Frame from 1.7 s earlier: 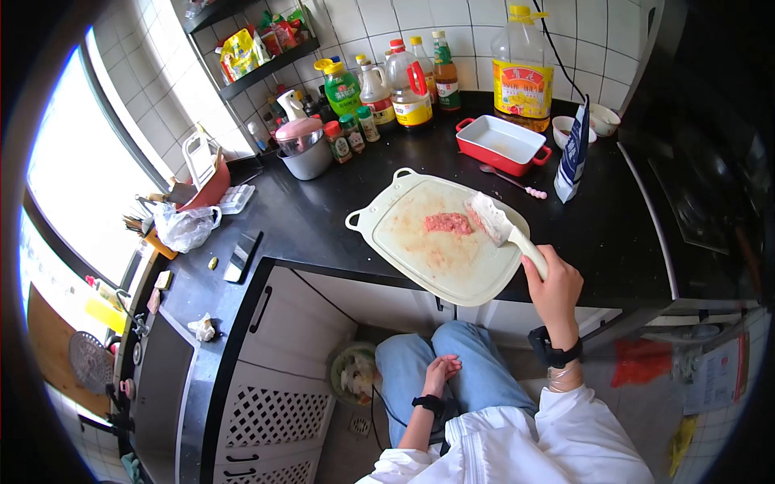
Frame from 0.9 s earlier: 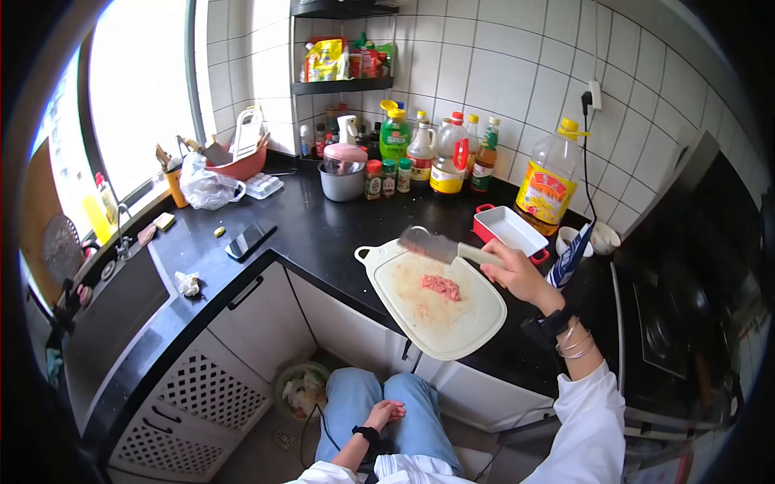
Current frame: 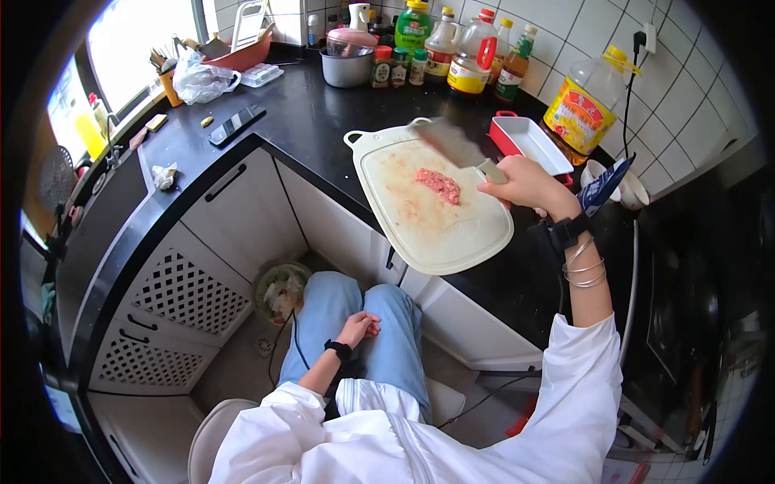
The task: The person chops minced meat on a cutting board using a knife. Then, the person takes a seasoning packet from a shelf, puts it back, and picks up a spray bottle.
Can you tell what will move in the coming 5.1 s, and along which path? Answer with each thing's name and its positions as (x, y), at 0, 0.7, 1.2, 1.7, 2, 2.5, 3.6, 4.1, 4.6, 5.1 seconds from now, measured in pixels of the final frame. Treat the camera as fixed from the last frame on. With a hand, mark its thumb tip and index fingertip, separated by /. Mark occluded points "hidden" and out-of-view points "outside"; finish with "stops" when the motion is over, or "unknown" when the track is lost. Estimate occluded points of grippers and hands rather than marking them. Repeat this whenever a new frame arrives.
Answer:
cleaver with a cream handle: (470, 156) (473, 139) (479, 152) (489, 118) (471, 179) (470, 179) (473, 170) (474, 170) (468, 177) (459, 171)
right hand: (479, 183)/(502, 194) (486, 171)/(509, 183) (494, 174)/(510, 187) (492, 152)/(503, 166) (480, 183)/(501, 194) (477, 186)/(504, 200) (484, 173)/(502, 187) (484, 172)/(497, 184) (482, 195)/(488, 186) (478, 179)/(477, 169)

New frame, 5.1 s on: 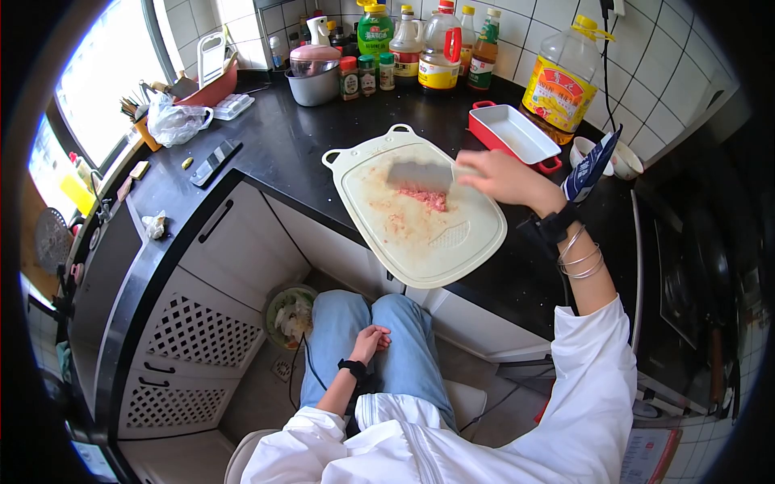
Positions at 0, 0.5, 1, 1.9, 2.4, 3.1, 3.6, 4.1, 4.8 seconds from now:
right hand: (461, 180)/(459, 170) (459, 186)/(460, 176) (455, 185)/(455, 179) (455, 185)/(458, 181) (455, 184)/(459, 180) (451, 184)/(461, 183) stops

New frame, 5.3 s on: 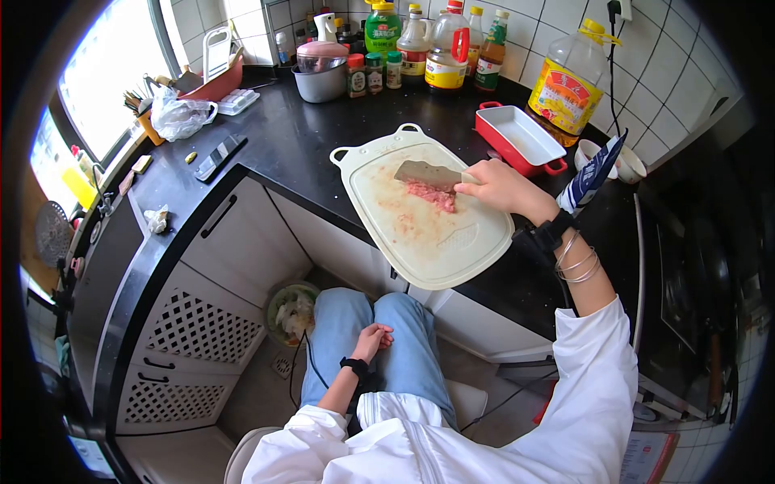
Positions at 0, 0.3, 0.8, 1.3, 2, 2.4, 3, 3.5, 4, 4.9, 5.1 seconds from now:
cleaver with a cream handle: (448, 178) (453, 179) (459, 180) (475, 178) (479, 177) (469, 180) (479, 180) (475, 183) (486, 186) (481, 187) (471, 166)
right hand: (460, 188)/(470, 189) (465, 190)/(471, 187) (473, 189)/(484, 188) (488, 180)/(508, 190) (492, 177)/(510, 190) (481, 179)/(501, 183) (494, 181)/(512, 190) (491, 182)/(506, 188) (506, 194)/(520, 197) (500, 196)/(515, 204) (489, 185)/(503, 195)

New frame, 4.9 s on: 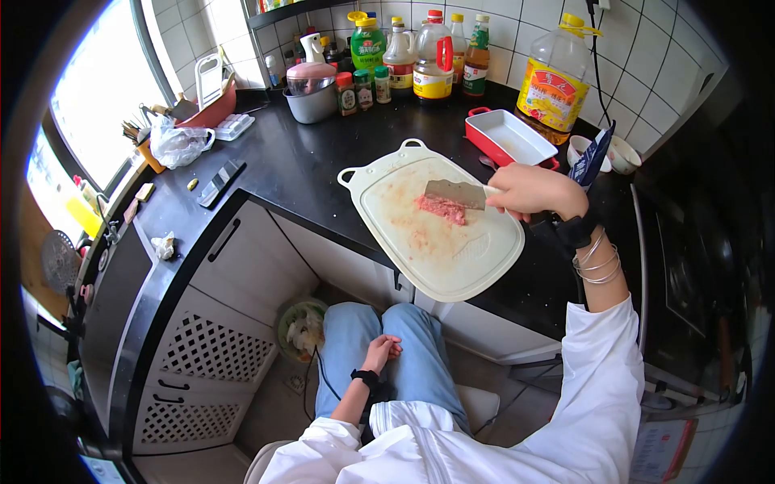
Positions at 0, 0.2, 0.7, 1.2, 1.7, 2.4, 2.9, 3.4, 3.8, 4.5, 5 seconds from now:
cleaver with a cream handle: (472, 195) (459, 175) (457, 189) (469, 209) (463, 201) (466, 205) (458, 205) (457, 200) (459, 203) (440, 209) (427, 203)
right hand: (491, 201)/(507, 208) (480, 192)/(494, 200) (478, 201)/(494, 208) (493, 213)/(501, 217) (487, 209)/(494, 213) (489, 213)/(491, 217) (480, 208)/(481, 210) (480, 207)/(479, 208) (481, 213)/(477, 209) (478, 218)/(473, 211) (472, 213)/(471, 205)

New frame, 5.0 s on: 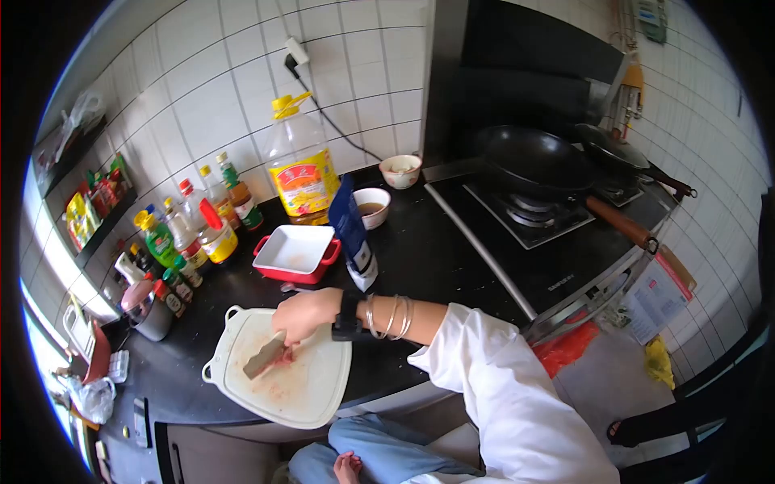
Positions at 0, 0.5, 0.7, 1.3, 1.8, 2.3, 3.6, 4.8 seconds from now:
cleaver with a cream handle: (274, 348) (270, 326) (281, 310) (316, 347) (315, 355) (321, 336) stops
green and white seasoning packet: hidden hidden hidden hidden hidden hidden (82, 215) (85, 195)
left hand: (345, 455)/(351, 453) (340, 454)/(346, 451) (309, 454)/(310, 450) (310, 453)/(298, 432) (316, 456)/(303, 431) (329, 444)/(313, 414) (169, 398)/(158, 387) (91, 198)/(86, 206)
right hand: (293, 345)/(291, 338) (278, 332)/(283, 323) (294, 320)/(294, 317) (339, 354)/(323, 348) (355, 372)/(344, 362) (448, 388)/(439, 381) (402, 359)/(414, 321) (453, 381)/(470, 355)

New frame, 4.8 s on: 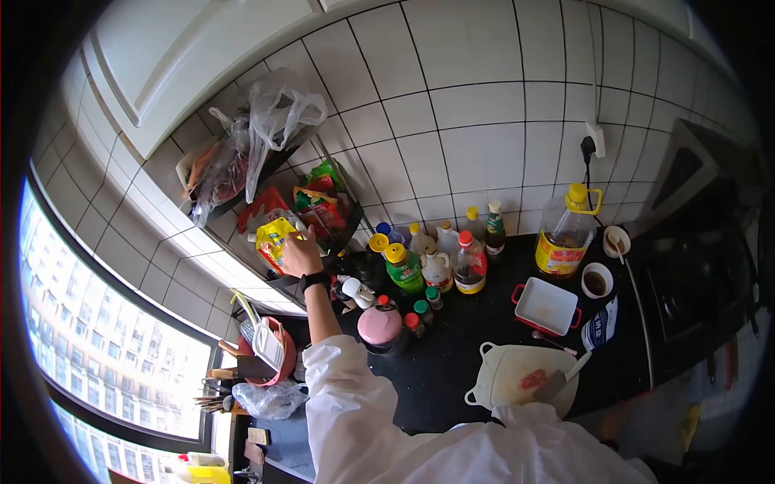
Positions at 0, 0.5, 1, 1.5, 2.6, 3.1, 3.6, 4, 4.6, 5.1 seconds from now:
green and white seasoning packet: (294, 223) (304, 231) (387, 256) (578, 311) (627, 346) (595, 349) (549, 379) (544, 380) (524, 383) (545, 400)
left hand: (311, 230)/(298, 236) (285, 231)/(284, 236) (348, 261)/(358, 269) (560, 322)/(564, 327) (590, 358)/(592, 344) (582, 352)/(580, 348) (543, 382)/(541, 379) (526, 394)/(524, 391) (503, 393)/(501, 384) (530, 413)/(525, 398)
right hand: (609, 412)/(620, 399) (607, 424)/(619, 412) (640, 376)/(639, 364) (593, 340)/(567, 324) (637, 364)/(627, 349) (593, 370)/(583, 357) (590, 367)/(591, 347) (569, 372)/(568, 356) (570, 384)/(573, 384) (564, 394)/(569, 396)

